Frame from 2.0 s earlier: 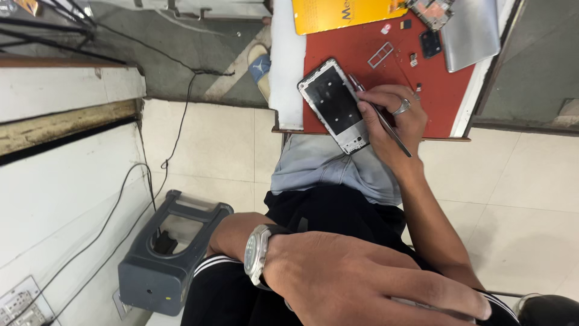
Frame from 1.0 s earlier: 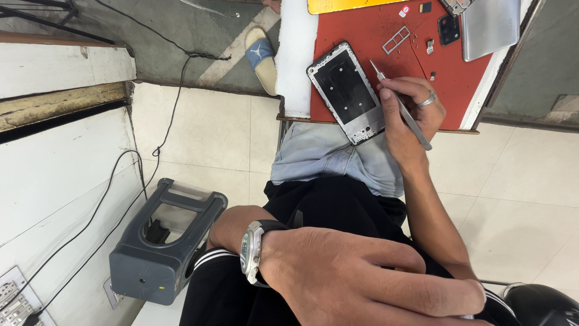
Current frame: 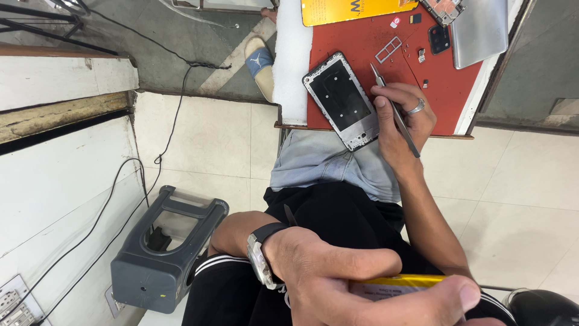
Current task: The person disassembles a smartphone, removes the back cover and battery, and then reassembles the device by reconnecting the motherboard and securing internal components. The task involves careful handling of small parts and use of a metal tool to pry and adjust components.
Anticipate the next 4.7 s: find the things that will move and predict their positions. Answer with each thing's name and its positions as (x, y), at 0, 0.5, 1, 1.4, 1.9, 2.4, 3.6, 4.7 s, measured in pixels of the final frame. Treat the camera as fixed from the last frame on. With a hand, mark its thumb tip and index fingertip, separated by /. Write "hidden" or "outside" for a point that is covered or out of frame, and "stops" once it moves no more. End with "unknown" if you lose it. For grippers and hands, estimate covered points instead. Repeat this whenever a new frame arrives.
yellow-edged phone battery: (398, 285) (401, 288) (402, 281) (410, 285) outside outside stops
thin metal pry tool: (396, 114) (396, 113) (394, 111) (395, 114) (388, 120) (390, 117) (412, 97) (399, 115)
phone chassis frame: (342, 101) (342, 101) (342, 101) (342, 101) (342, 101) (342, 101) (360, 121) (367, 126)
left hand: (484, 319)/(461, 295) (473, 307)/(469, 285) (491, 310)/(466, 298) (500, 310)/(494, 294) (382, 20)/outside outside (361, 83)/(345, 65) (368, 79)/(356, 68)
right hand: (374, 87)/(374, 82) (372, 82)/(373, 75) (375, 93)/(375, 88) (375, 92)/(376, 86) (372, 95)/(372, 90) (371, 91)/(371, 82) (390, 74)/(384, 66) (368, 98)/(364, 94)

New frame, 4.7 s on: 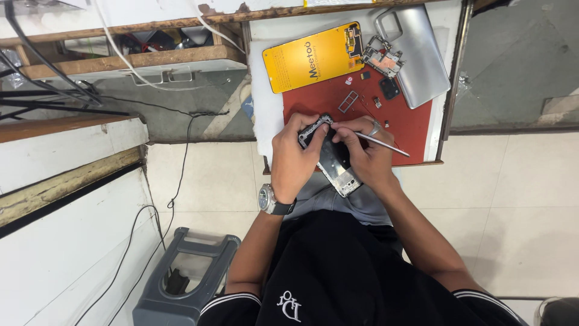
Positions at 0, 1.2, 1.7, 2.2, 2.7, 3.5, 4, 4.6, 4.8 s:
thin metal pry tool: (371, 139) (376, 138) (368, 166) (379, 158) (377, 116) (378, 114) (375, 114) (369, 112) (368, 111)
phone chassis frame: (332, 158) (335, 155) (332, 166) (347, 137) (343, 127) stops
left hand: (331, 116)/(321, 108) (327, 120)/(319, 113) (322, 132)/(314, 127) (330, 140)/(317, 105) (351, 150)/(335, 116) stops
right hand: (341, 128)/(337, 124) (347, 120)/(341, 116) (351, 148)/(345, 145) (362, 141)/(355, 125) (351, 104)/(351, 99) (354, 103)/(356, 101) (351, 103)/(351, 102) (346, 103)/(346, 102) (343, 101)/(343, 99)

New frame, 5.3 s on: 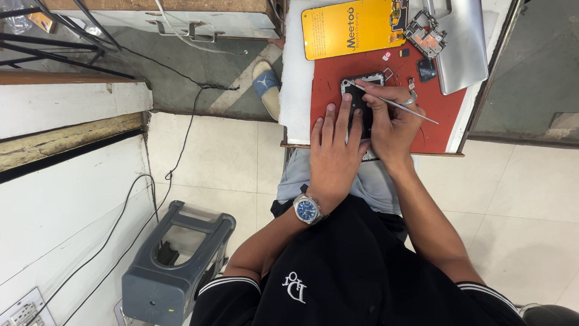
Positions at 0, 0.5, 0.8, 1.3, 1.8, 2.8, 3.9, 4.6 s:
thin metal pry tool: (394, 104) (396, 103) (393, 104) (391, 111) (452, 112) (368, 134) (363, 122) (359, 126)
phone chassis frame: (364, 118) (364, 118) (364, 118) (364, 118) (364, 118) (360, 132) (357, 118) (355, 121)
left hand: (372, 142)/(359, 106) (372, 144)/(359, 108) (370, 143)/(358, 106) (367, 142)/(334, 90) (347, 126)/(326, 100) (332, 74)/(334, 63) (326, 93)/(322, 90) (335, 89)/(332, 87)
right hand: (368, 84)/(367, 82) (365, 86)/(366, 87) (362, 89)/(364, 90) (362, 95)/(362, 97) (434, 116)/(419, 118) (350, 162)/(381, 130) (351, 147)/(370, 113) (343, 152)/(363, 115)

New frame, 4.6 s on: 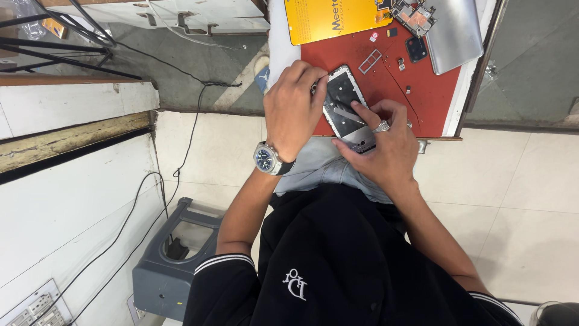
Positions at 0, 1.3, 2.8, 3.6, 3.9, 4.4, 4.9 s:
thin metal pry tool: (353, 116) (320, 76) (335, 100) hidden hidden hidden hidden
phone chassis frame: (346, 110) (335, 118) (336, 115) (355, 132) stops
left hand: (325, 78)/(322, 76) (313, 88)/(304, 71) (323, 82)/(320, 73) (321, 85)/(322, 72) (324, 85)/(324, 74) stops
right hand: (338, 143)/(356, 104) (335, 72)/(325, 70) (347, 105)/(332, 78) outside unknown

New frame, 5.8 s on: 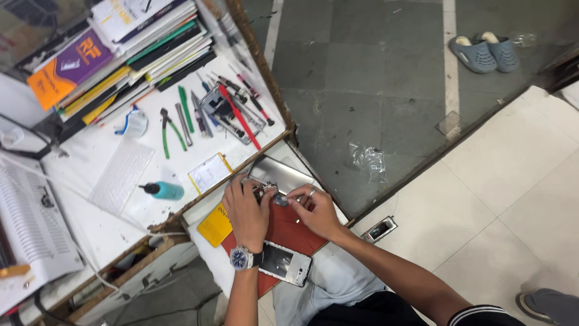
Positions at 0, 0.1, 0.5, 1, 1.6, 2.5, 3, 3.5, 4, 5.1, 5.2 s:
phone motherboard: (265, 190) (263, 192) (270, 224) (263, 226) (280, 232) (287, 234) (283, 232) (284, 229) (265, 241) (272, 229) (273, 229)
small silver camera module: hidden hidden hidden (293, 195) (293, 210) (294, 236) (292, 233) (294, 231) hidden (284, 197) (284, 197)
tiny dark camera module: (298, 220) (298, 220) (298, 220) (298, 220) (298, 220) (298, 220) (298, 220) (298, 220) (298, 220) (290, 205) (287, 211)
left hand: (270, 189)/(257, 183) (269, 190)/(257, 185) (259, 222)/(247, 216) (266, 236)/(238, 227) (265, 249)/(262, 242) (274, 238)/(268, 234) (270, 240)/(264, 231) (273, 238)/(260, 229) (256, 245)/(241, 243) (259, 244)/(247, 235) (262, 243)/(248, 235)
right hand: (287, 199)/(286, 194) (287, 198)/(287, 193) (285, 192)/(285, 187) (297, 193)/(298, 187) (295, 223)/(292, 228) (299, 233)/(295, 228) (297, 227)/(294, 220) (299, 225)/(298, 217) (301, 205)/(294, 202) (297, 204)/(296, 200) (295, 211)/(293, 206)

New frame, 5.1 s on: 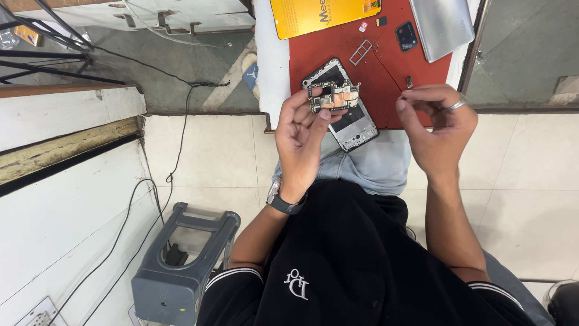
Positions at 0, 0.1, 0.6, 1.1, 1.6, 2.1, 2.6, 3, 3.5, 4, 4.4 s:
phone motherboard: (334, 98) (335, 99) (340, 102) (355, 113) (361, 112) (371, 115) (369, 118) (370, 122) (369, 124) (372, 127) (375, 126)
left hand: (324, 112)/(315, 90) (327, 114)/(317, 91) (332, 117)/(328, 93) (346, 124)/(350, 98) (346, 122)/(347, 104) (348, 128)/(353, 116) (347, 130)/(348, 118) (345, 131)/(349, 119) (347, 132)/(348, 121) (346, 132)/(345, 121) (343, 129)/(352, 119)
right hand: (401, 99)/(410, 95) (394, 107)/(402, 100) (377, 119)/(377, 105) (370, 126)/(373, 116) (368, 128)/(375, 119) (353, 137)/(363, 119) (351, 138)/(365, 121) (357, 135)/(365, 127) (356, 136)/(364, 126) (356, 137)/(385, 107) (364, 132)/(377, 99)

